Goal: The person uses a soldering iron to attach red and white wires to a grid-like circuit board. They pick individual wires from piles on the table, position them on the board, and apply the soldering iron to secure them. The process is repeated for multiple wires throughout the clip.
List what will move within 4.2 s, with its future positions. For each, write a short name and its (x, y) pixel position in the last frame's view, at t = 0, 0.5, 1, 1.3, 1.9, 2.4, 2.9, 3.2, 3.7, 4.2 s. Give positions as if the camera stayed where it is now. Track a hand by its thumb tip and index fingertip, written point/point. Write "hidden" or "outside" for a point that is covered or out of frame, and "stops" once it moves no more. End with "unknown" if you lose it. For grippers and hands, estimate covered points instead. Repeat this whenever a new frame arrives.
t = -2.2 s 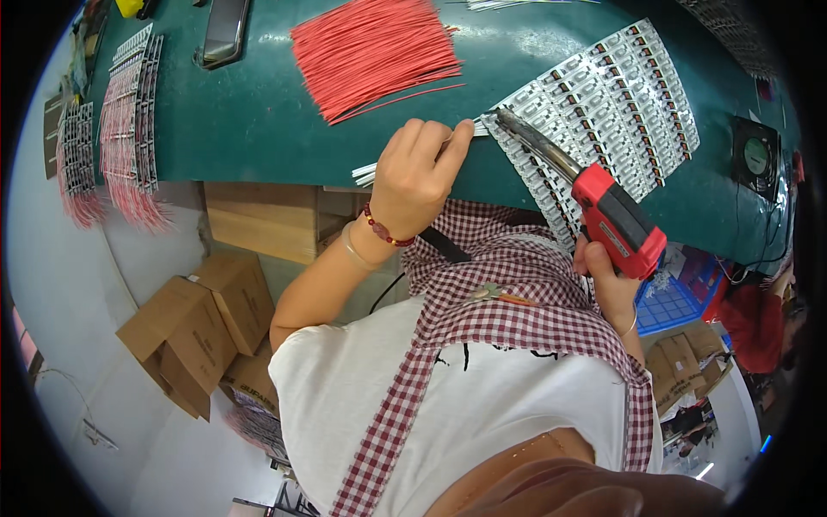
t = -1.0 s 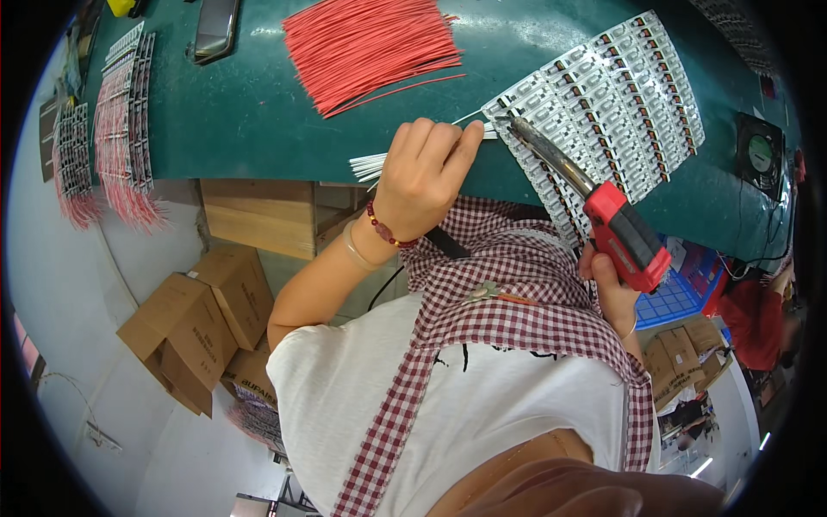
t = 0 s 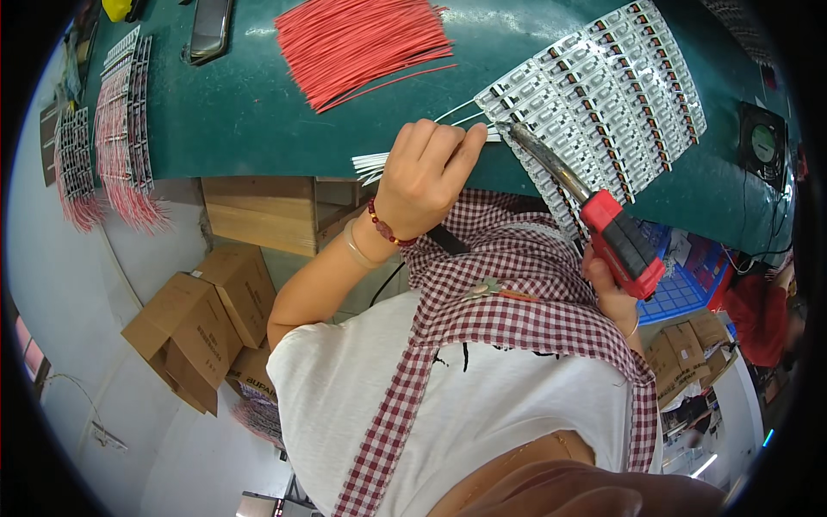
red soldering gun: (609, 225) (611, 228) (621, 235) (611, 235) (615, 239) (615, 239) (627, 240) (622, 243) (615, 242) (623, 247)
bunch of white wires: (421, 151) (421, 151) (429, 161) (430, 162) (432, 163) (434, 162) (432, 161) (439, 173) (440, 170) (444, 177)
left hand: (456, 153)/(482, 127) (456, 153)/(482, 127) (463, 161)/(488, 135) (462, 164)/(490, 139) (466, 165)/(490, 141) (468, 163)/(490, 140) (467, 161)/(490, 140) (470, 176)/(498, 150) (472, 173)/(497, 146) (477, 180)/(503, 156)
right hand: (584, 257)/(585, 237) (584, 257)/(586, 239) (588, 265)/(591, 245) (584, 264)/(587, 246) (587, 265)/(589, 247) (586, 261)/(590, 245) (594, 272)/(599, 250) (592, 277)/(595, 255) (586, 269)/(591, 252) (591, 281)/(592, 263)

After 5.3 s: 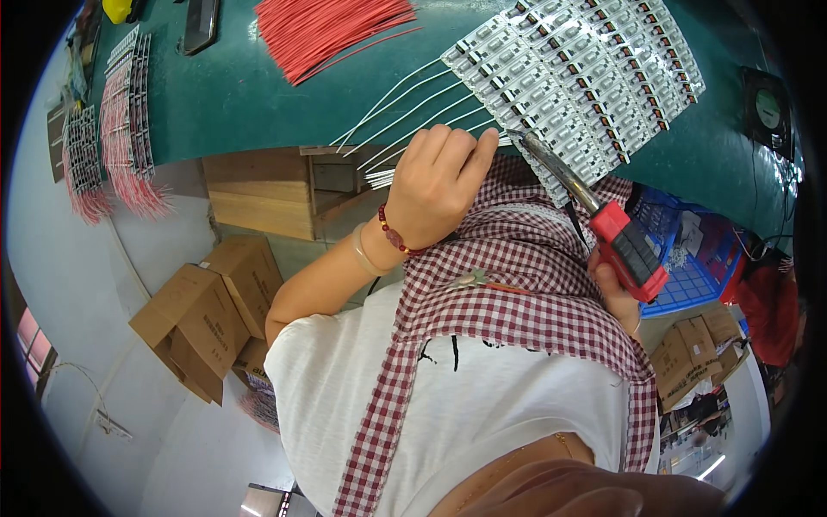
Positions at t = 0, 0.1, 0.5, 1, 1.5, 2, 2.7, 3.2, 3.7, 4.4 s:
red soldering gun: (615, 233) (616, 233) (630, 239) (617, 240) (631, 246) (621, 249) (623, 250) (629, 252) (629, 254) (630, 260)
bunch of white wires: (435, 159) (436, 159) (433, 158) (443, 165) (442, 167) (451, 173) (454, 178) (455, 177) (460, 183) (461, 182)
left hand: (466, 161)/(494, 133) (467, 160)/(494, 133) (468, 156)/(492, 132) (476, 165)/(502, 139) (479, 168)/(502, 144) (485, 176)/(509, 150) (483, 180)/(510, 153) (484, 174)/(509, 152) (490, 185)/(516, 162) (492, 179)/(515, 160)
right hand: (588, 263)/(592, 249) (590, 263)/(594, 248) (601, 273)/(603, 254) (591, 268)/(595, 253) (602, 279)/(604, 261) (593, 279)/(598, 263) (595, 272)/(598, 263) (601, 283)/(601, 270) (605, 288)/(603, 269) (602, 289)/(603, 278)

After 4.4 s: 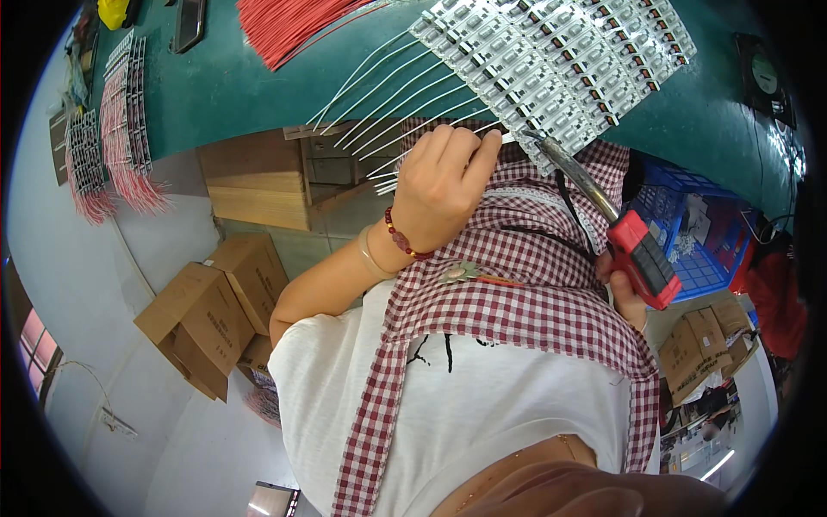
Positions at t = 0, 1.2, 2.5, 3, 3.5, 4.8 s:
bunch of white wires: (442, 160) (444, 164) (452, 170) stops
left hand: (475, 156)/(497, 134) (473, 159)/(498, 137) (482, 166)/(503, 145) (485, 162)/(504, 144) (488, 160)/(505, 145) (488, 166)/(510, 148)

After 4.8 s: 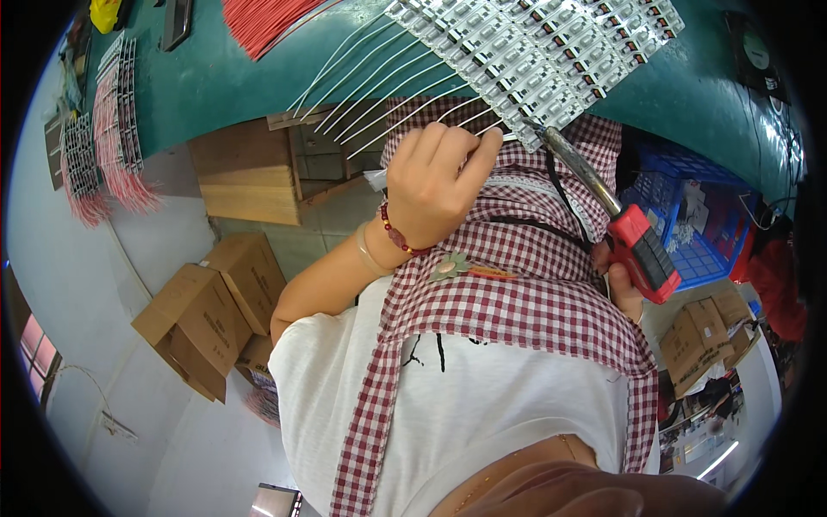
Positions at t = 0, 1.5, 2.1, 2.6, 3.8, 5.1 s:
red soldering gun: (631, 233) (629, 232) (624, 233) (621, 237) (710, 172) (608, 193)
bunch of white wires: (439, 158) (443, 160) (457, 168) (454, 168) hidden hidden
left hand: (473, 152)/(495, 132) (480, 146)/(497, 131) (488, 160)/(508, 144) (484, 158)/(504, 143) outside (448, 85)/(445, 85)
right hand: (601, 264)/(601, 249) (598, 260)/(600, 252) (596, 262)/(598, 253) (596, 261)/(597, 255) (704, 208)/(678, 159) (574, 222)/(577, 212)

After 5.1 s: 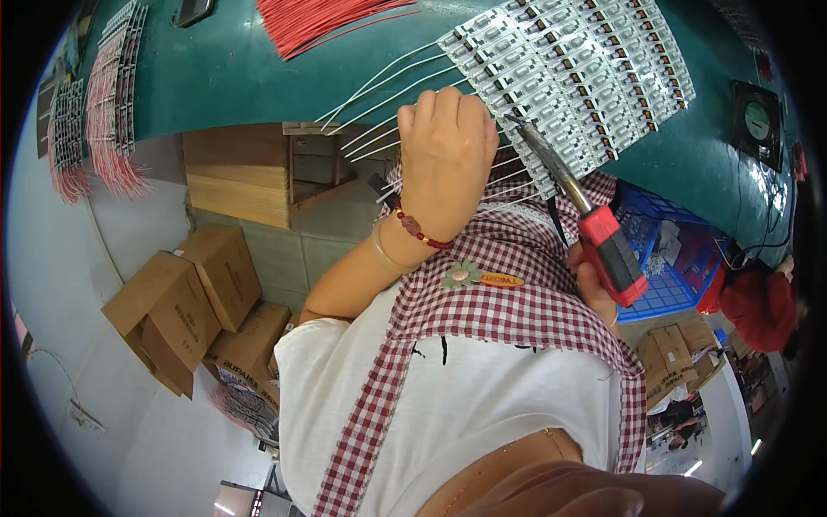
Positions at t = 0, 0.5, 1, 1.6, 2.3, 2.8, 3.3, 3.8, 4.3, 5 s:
red soldering gun: (602, 235) (617, 230) (670, 208) (684, 211) (692, 197) (688, 196) (690, 193) (693, 193) (696, 177) (716, 191)
small bunch of red wires: hidden hidden hidden hidden outside outside outside (316, 23) (305, 6) (330, 10)
left hand: (481, 120)/(480, 121) (481, 119)/(479, 122) outside outside outside outside outside outside outside outside
right hand: (568, 258)/(572, 249) (582, 260)/(585, 241) (653, 243)/(639, 196) (667, 240)/(655, 195) (688, 226)/(664, 182) (693, 219)/(662, 185) (696, 216)/(670, 185) (701, 214)/(675, 183) (705, 198)/(680, 164) (722, 214)/(697, 178)

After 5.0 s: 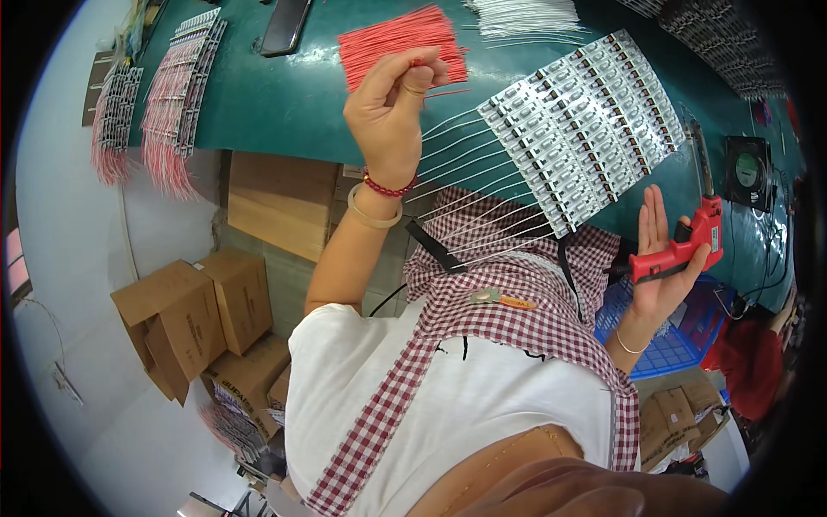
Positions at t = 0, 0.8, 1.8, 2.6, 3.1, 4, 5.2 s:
red soldering gun: (702, 227) (641, 210) (601, 211) (616, 224) (605, 232) (611, 246) (609, 247)
small bunch of red wires: (406, 75) (562, 238) (439, 153) (437, 151) (442, 161) (447, 168) (447, 167)
left hand: (425, 62)/(433, 45) (574, 237)/(577, 233) (469, 144)/(487, 129) (474, 145)/(488, 130) (478, 152)/(494, 139) (486, 162)/(499, 146) (484, 160)/(497, 146)
right hand: (708, 246)/(685, 219) (580, 246)/(604, 207) (574, 247)/(585, 231) (588, 256)/(598, 235) (573, 270)/(583, 252) (576, 282)/(585, 263) (573, 280)/(580, 265)

